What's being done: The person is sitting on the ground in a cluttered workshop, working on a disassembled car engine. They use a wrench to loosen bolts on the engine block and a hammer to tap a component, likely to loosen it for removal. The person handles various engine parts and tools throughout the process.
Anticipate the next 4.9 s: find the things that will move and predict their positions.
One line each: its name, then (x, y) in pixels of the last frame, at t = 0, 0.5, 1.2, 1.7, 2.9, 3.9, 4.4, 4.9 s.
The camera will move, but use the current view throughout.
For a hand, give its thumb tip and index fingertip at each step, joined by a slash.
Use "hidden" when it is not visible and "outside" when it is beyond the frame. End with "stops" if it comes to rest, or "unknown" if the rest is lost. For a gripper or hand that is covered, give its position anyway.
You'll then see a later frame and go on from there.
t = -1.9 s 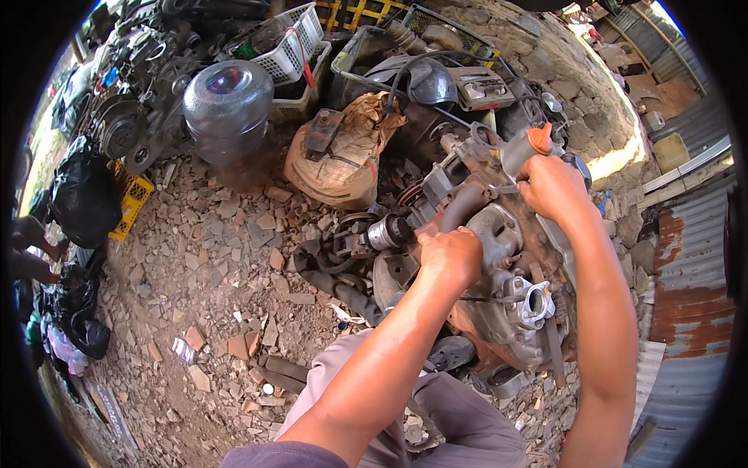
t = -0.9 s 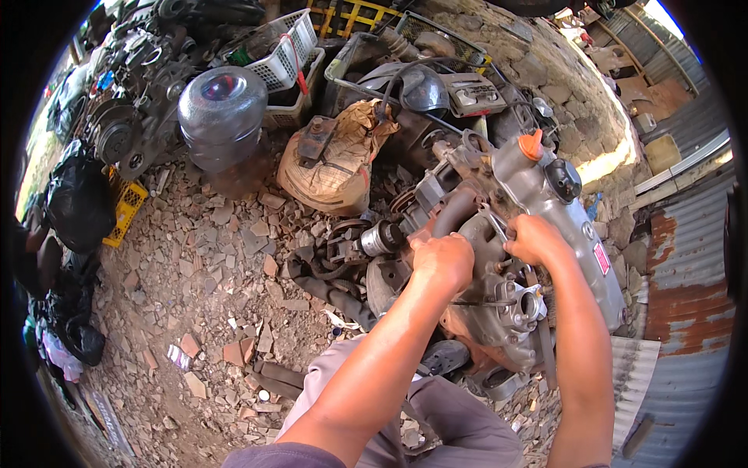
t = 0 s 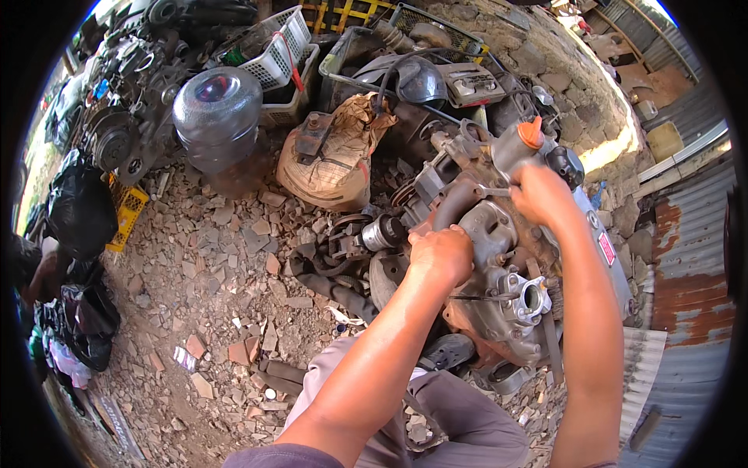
silver metal wrench: (500, 192) (502, 214) (494, 187) (500, 208) (498, 204) (491, 182) (501, 203) (506, 195)
right hand: (515, 191)/(519, 191) (517, 222)/(519, 217) (509, 181)/(511, 177) (512, 228)/(515, 219) (514, 214)/(516, 210) (505, 171)/(503, 166) (514, 208)/(515, 205) (523, 203)/(521, 195)

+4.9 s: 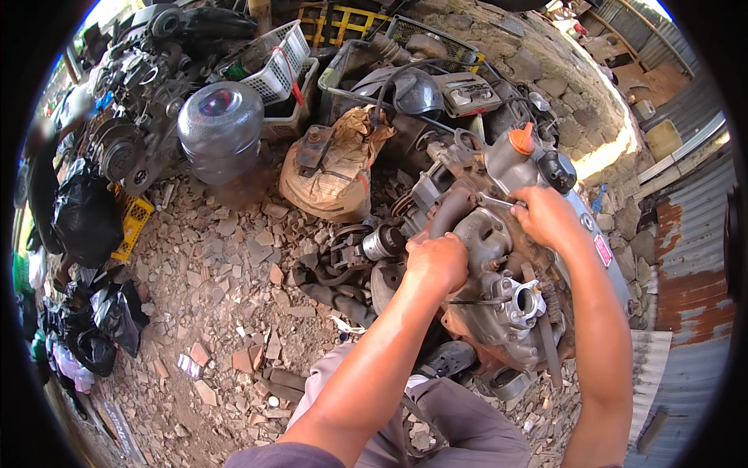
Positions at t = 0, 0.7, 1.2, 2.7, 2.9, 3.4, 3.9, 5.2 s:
silver metal wrench: (500, 202) (497, 194) (494, 191) (501, 204) (495, 199) (495, 189) (489, 189) (490, 217)
right hand: (516, 210)/(515, 202) (511, 192)/(510, 186) (512, 189)/(511, 185) (521, 209)/(516, 198) (511, 199)/(509, 193) (517, 176)/(507, 176) (509, 175)/(504, 174) (506, 243)/(505, 243)

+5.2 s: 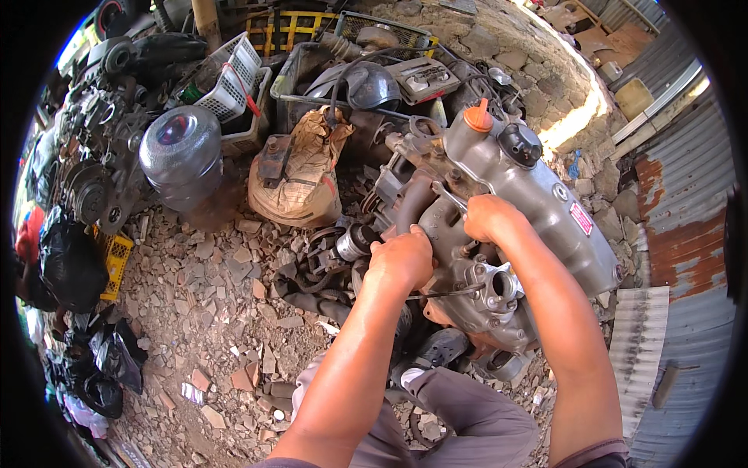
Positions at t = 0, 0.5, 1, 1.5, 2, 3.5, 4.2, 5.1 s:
silver metal wrench: (455, 200) (469, 179) (448, 174) (451, 181) (457, 194) (448, 168) (460, 194) (482, 194)
right hand: (475, 224)/(475, 224) (488, 196)/(493, 193) (458, 169)/(457, 161) (463, 178)/(475, 174) (476, 202)/(478, 201) (460, 154)/(461, 150) (485, 205)/(483, 197) (504, 205)/(500, 195)

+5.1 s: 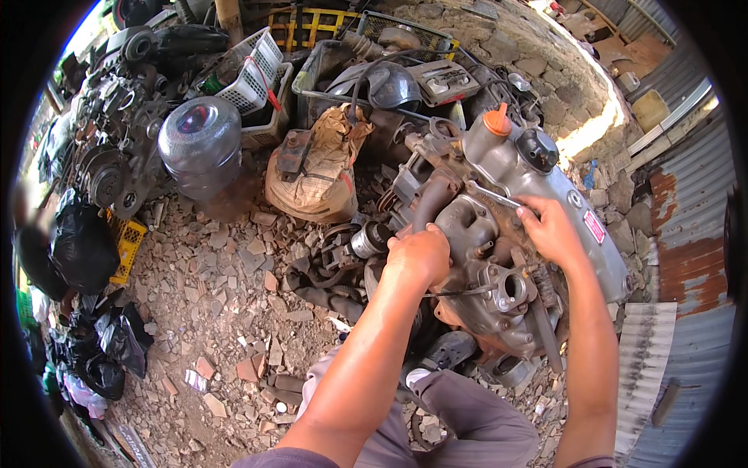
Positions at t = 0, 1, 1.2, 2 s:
silver metal wrench: (499, 198) (467, 172) (467, 173) (481, 196)
right hand: (520, 210)/(516, 200) (490, 161)/(488, 161) (486, 164)/(482, 163) (512, 208)/(510, 197)

